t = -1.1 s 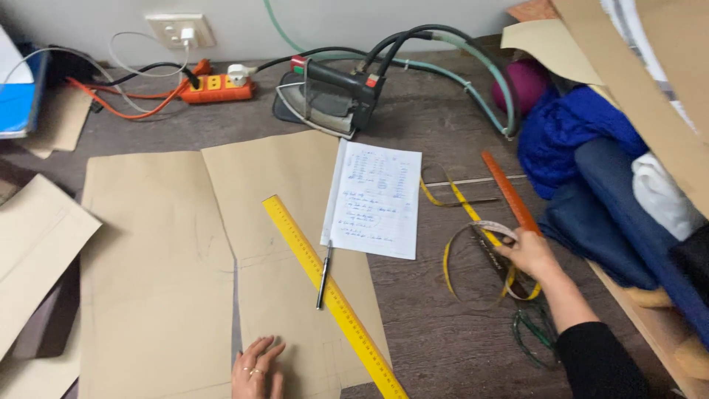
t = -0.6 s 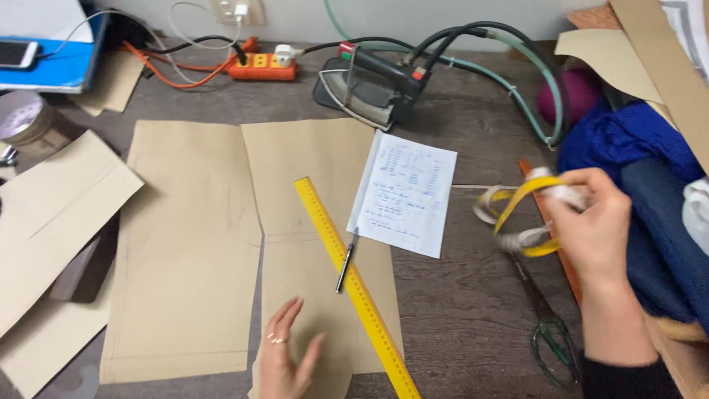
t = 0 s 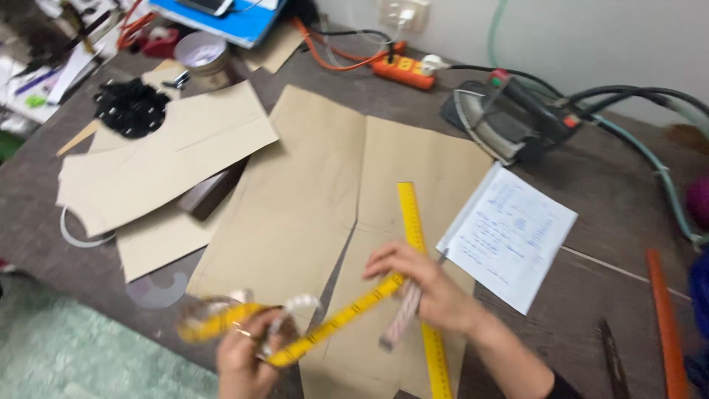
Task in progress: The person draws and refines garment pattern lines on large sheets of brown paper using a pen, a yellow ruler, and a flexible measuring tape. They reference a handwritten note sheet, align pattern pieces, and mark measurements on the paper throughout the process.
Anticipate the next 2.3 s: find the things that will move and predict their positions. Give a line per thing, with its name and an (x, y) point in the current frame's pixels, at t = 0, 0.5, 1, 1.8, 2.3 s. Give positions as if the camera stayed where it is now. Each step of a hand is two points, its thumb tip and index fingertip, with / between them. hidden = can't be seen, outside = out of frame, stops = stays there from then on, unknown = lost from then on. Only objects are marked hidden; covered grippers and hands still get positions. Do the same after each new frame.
yellow and white measuring tape: (297, 347) (184, 302) (193, 270) (257, 324) (267, 305)
left hand: (283, 332)/(287, 321) (84, 323)/(83, 303) (293, 284)/(287, 246) (315, 275)/(319, 281) (317, 269)/(318, 281)
right hand: (387, 294)/(364, 280) (356, 228)/(334, 241) (322, 256)/(320, 260) (342, 228)/(346, 235) (338, 231)/(340, 233)

